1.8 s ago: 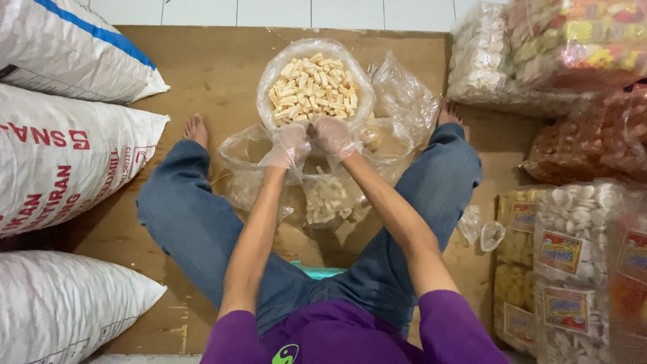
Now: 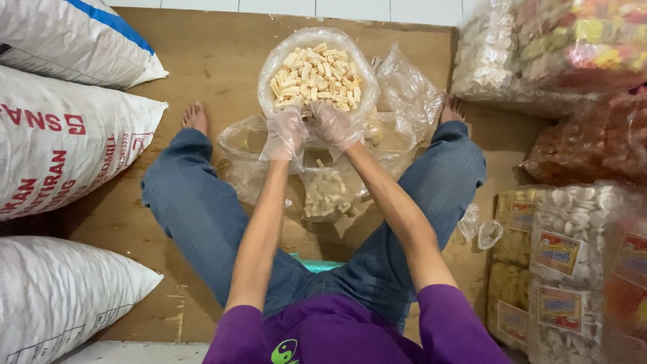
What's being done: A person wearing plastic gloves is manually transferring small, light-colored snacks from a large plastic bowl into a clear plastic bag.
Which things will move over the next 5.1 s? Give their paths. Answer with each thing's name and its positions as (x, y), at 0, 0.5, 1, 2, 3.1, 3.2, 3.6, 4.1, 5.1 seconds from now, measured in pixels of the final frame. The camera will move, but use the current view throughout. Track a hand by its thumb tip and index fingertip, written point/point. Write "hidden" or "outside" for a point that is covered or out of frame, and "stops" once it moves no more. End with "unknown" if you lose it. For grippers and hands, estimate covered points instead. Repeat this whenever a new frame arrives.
pale snack sticks: hidden (309, 115) (316, 135) hidden hidden hidden hidden hidden hidden
left hand: (302, 128)/(304, 128) (294, 117)/(298, 122) (307, 139)/(310, 136) (301, 124)/(295, 124) (307, 134)/(308, 120) (306, 135)/(304, 123) (306, 132)/(300, 120) (320, 128)/(306, 119) (321, 130)/(313, 126)
right hand: (311, 123)/(314, 116) (313, 118)/(320, 118) (322, 142)/(321, 138) (309, 130)/(311, 129) (324, 127)/(327, 121) (312, 127)/(321, 124) (303, 122)/(308, 118) (311, 131)/(316, 123) (315, 128)/(319, 121)

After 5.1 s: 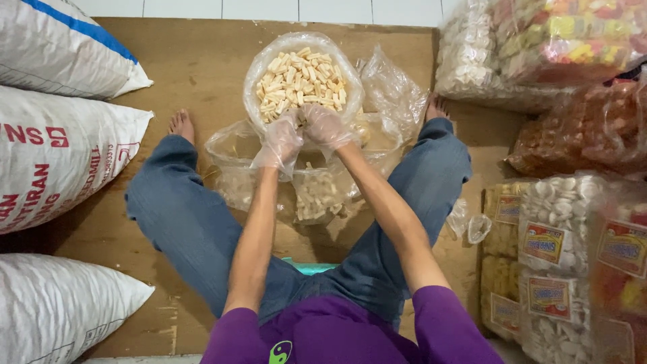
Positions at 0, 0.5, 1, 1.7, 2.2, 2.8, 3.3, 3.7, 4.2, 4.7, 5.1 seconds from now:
left hand: (308, 130)/(300, 126) (302, 123)/(298, 111) (310, 135)/(307, 133) (294, 137)/(291, 124) (302, 134)/(301, 127) (310, 142)/(308, 143) (294, 137)/(293, 134) (282, 123)/(281, 126) (296, 132)/(293, 132) (282, 130)/(283, 128) (284, 135)/(282, 135)
right hand: (303, 128)/(306, 121) (297, 122)/(301, 115) (306, 137)/(313, 136) (304, 123)/(306, 120) (312, 110)/(314, 111) (312, 133)/(318, 138) (309, 128)/(314, 126) (295, 110)/(303, 116) (300, 132)/(304, 134) (297, 129)/(302, 126) (290, 130)/(297, 128)

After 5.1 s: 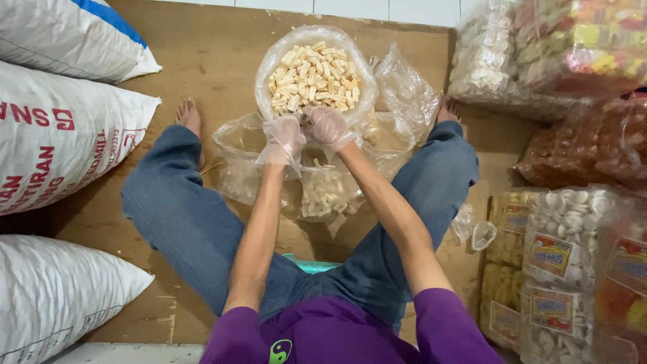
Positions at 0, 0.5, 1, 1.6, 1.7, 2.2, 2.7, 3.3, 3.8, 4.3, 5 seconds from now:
pale snack sticks: hidden (305, 118) (317, 153) hidden hidden hidden hidden hidden hidden hidden hidden
pale snack sticks: hidden hidden hidden hidden hidden hidden hidden hidden hidden (318, 114) (321, 156)
left hand: (294, 129)/(291, 129) (295, 130)/(293, 130) (308, 140)/(307, 141) (314, 123)/(309, 126) (314, 126)/(307, 120) (317, 127)/(308, 105) (319, 129)/(316, 128) (317, 134)/(312, 137) (311, 137)/(311, 138) (312, 125)/(316, 119) (310, 154)/(311, 150)
right hand: (300, 125)/(307, 124) (302, 123)/(307, 122) (316, 133)/(324, 137) (322, 107)/(324, 99) (318, 107)/(321, 99) (325, 108)/(328, 101) (322, 132)/(329, 134) (327, 120)/(331, 112) (319, 127)/(328, 120) (320, 120)/(322, 117) (322, 144)/(326, 144)

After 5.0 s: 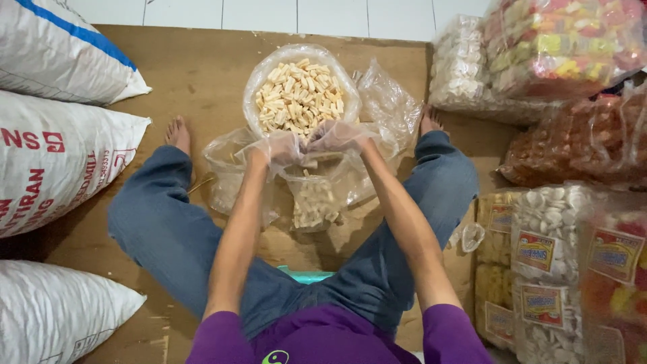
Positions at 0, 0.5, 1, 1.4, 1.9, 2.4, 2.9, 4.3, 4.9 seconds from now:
pale snack sticks: hidden (304, 116) (302, 120) (314, 165) hidden hidden hidden hidden hidden
left hand: (298, 161)/(300, 158) (303, 127)/(303, 122) (304, 130)/(308, 122) (310, 166)/(316, 159) (298, 137)/(301, 130) (301, 141)/(300, 142) (317, 119)/(313, 113) (302, 132)/(300, 121) (309, 138)/(310, 135)
right hand: (309, 149)/(312, 150) (298, 126)/(300, 113) (298, 126)/(302, 127) (318, 152)/(318, 151) (311, 130)/(311, 124) (308, 127)/(311, 117) (309, 119)/(310, 118) (308, 120)/(311, 115) (314, 129)/(322, 132)

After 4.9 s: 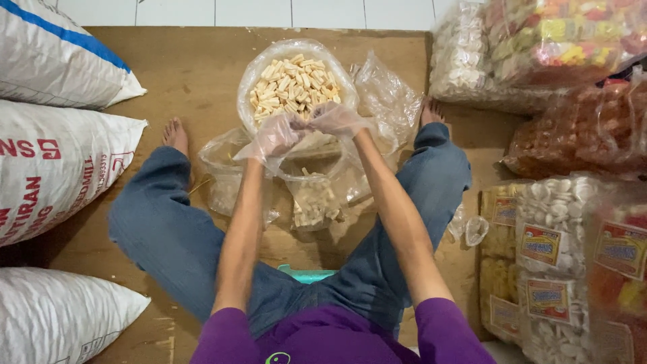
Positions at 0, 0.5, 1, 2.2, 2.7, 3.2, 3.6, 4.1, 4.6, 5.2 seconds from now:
pale snack sticks: hidden hidden hidden hidden hidden hidden hidden hidden (310, 116) (315, 157)
left hand: (303, 138)/(305, 135) (295, 135)/(296, 118) (303, 129)/(303, 110) (308, 132)/(309, 122) (317, 129)/(311, 118) (305, 125)/(306, 120) (298, 125)/(297, 126) (314, 130)/(314, 121) (310, 123)/(306, 120) (307, 145)/(306, 140)
right hand: (307, 128)/(316, 131) (325, 111)/(322, 108) (307, 118)/(310, 111) (325, 123)/(326, 116) (309, 114)/(319, 112) (306, 127)/(310, 124) (315, 115)/(323, 120) (314, 126)/(320, 118) (309, 116)/(313, 118) (310, 132)/(320, 134)

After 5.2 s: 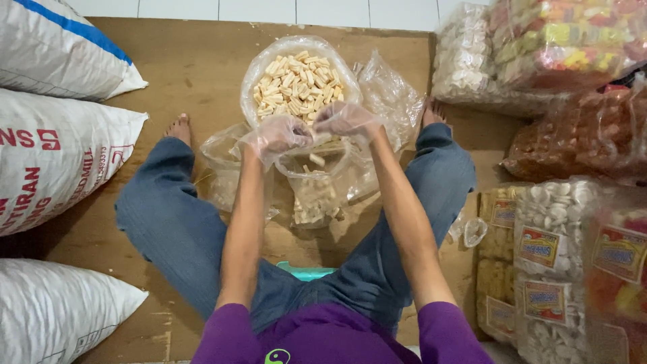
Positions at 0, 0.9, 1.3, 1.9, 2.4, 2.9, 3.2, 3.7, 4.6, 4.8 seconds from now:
pale snack sticks: hidden hidden hidden hidden (307, 116) (305, 115) (318, 157) hidden hidden hidden
left hand: (308, 146)/(308, 141) (306, 129)/(305, 123) (310, 131)/(306, 127) (313, 129)/(308, 123) (304, 124)/(307, 116) (308, 118)/(305, 114) (306, 136)/(304, 133) (312, 125)/(304, 112) (308, 123)/(304, 119) (309, 142)/(308, 139)
right hand: (313, 133)/(322, 136) (312, 120)/(318, 120) (314, 127)/(317, 128) (316, 128)/(321, 126) (301, 126)/(313, 122) (307, 135)/(312, 128) (314, 131)/(311, 122) (317, 131)/(321, 120) (311, 132)/(314, 126) (318, 145)/(319, 141)

